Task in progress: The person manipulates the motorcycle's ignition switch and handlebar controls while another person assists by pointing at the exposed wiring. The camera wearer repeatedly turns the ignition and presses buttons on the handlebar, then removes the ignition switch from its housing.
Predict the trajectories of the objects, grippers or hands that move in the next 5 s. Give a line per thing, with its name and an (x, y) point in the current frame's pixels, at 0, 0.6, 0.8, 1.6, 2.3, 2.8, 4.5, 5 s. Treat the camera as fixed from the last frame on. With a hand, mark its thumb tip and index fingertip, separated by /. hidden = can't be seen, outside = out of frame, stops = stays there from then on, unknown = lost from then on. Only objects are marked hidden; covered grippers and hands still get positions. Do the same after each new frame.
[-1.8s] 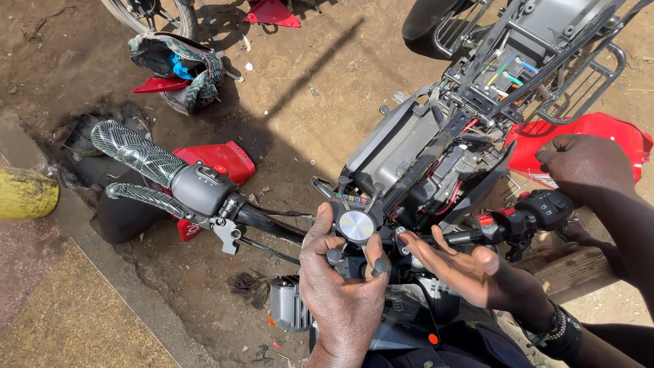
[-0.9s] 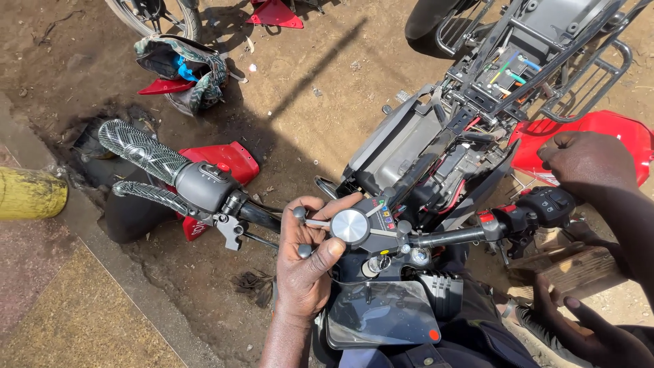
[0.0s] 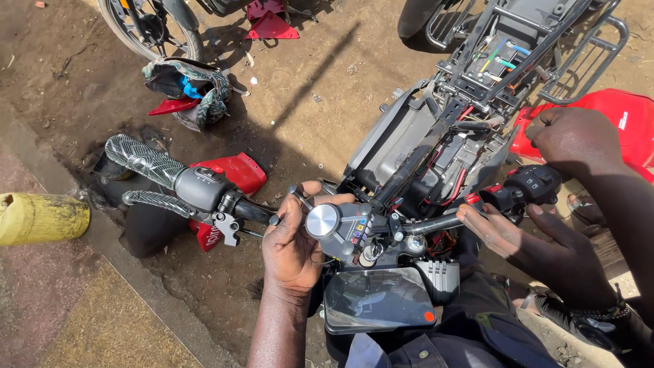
left hand: (293, 201)/(317, 190) (297, 194)/(318, 202) (300, 194)/(321, 200) (299, 193)/(319, 193) (310, 195)/(326, 197) (309, 195)/(324, 197) (301, 196)/(317, 200) (297, 195)/(315, 198)
right hand: (540, 126)/(542, 139) (542, 132)/(537, 125) (545, 140)/(528, 135) (479, 212)/(463, 192) (525, 228)/(498, 212) (501, 249)/(480, 230) (485, 213)/(449, 220) (507, 201)/(450, 216)

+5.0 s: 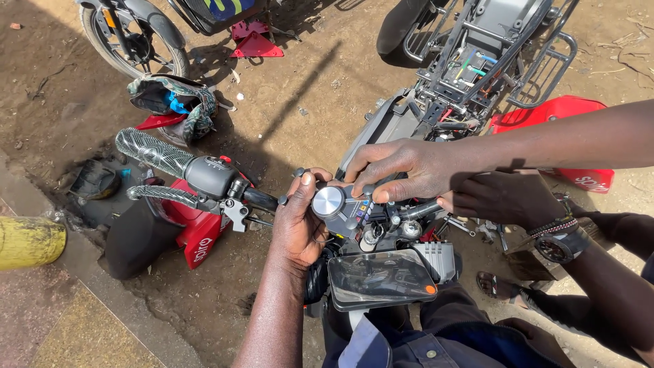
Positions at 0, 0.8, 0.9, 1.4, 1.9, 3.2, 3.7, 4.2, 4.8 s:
X-grip phone holder with silver round centre: (336, 204) (337, 208) (336, 207) (341, 206) (344, 207) (357, 206) (345, 200) stops
left hand: (308, 175)/(324, 180) (280, 178)/(314, 172) (282, 179)/(314, 174) (330, 223)/(306, 178) (362, 236)/(373, 177) (359, 246)/(387, 193) (156, 113)/(163, 94) (229, 126)/(231, 127) (218, 128)/(225, 133)
right hand: (495, 184)/(445, 199) (376, 207)/(351, 197) (376, 207)/(351, 197) (382, 208)/(357, 194) (373, 223)/(357, 198) (376, 222)/(349, 190) (378, 222)/(350, 185) (381, 213)/(352, 175) (383, 218)/(355, 185)

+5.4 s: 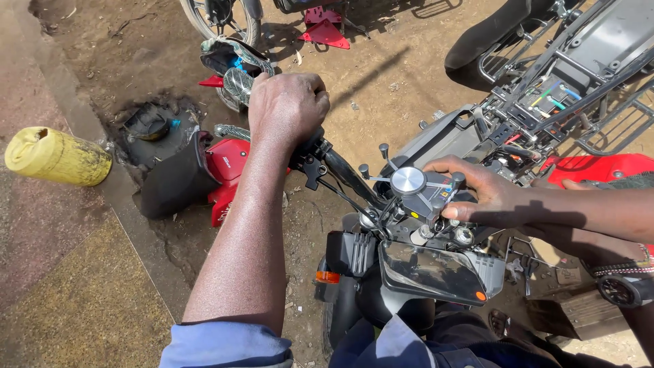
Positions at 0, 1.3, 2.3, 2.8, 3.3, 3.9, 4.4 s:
left hand: (323, 92)/(322, 98) (312, 97)/(318, 113) stops
right hand: (447, 203)/(425, 168) (448, 203)/(425, 170) (472, 195)/(428, 178) (475, 180)/(431, 179) (470, 179)/(438, 187) (465, 174)/(438, 179) (475, 187)/(432, 183)

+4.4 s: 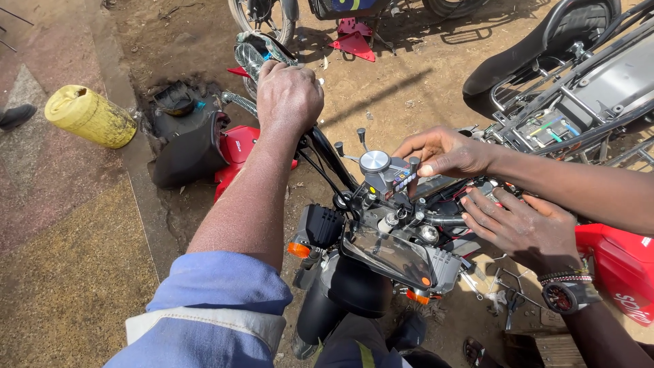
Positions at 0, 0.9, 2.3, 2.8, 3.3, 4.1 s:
right hand: (421, 174)/(391, 169) (418, 179)/(393, 167) (413, 185)/(389, 158) (412, 186)/(390, 158) (401, 193)/(391, 165) (402, 192)/(392, 167)

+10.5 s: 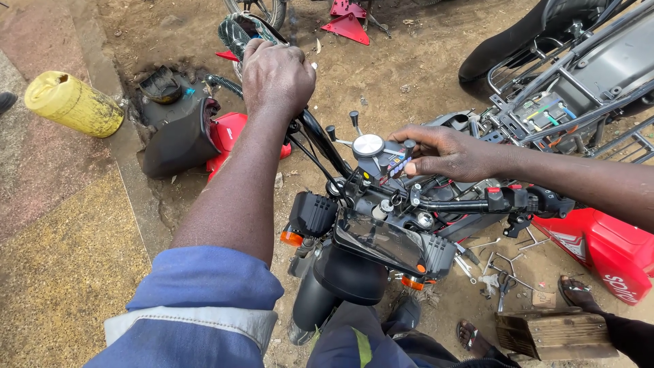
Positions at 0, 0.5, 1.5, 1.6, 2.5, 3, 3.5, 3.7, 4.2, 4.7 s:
left hand: (304, 61)/(298, 78) (304, 60)/(298, 77) (304, 61)/(298, 77) (303, 61)/(298, 77) (304, 61)/(298, 77) (306, 60)/(298, 76) (308, 56)/(299, 72) (307, 58)/(301, 66) stops

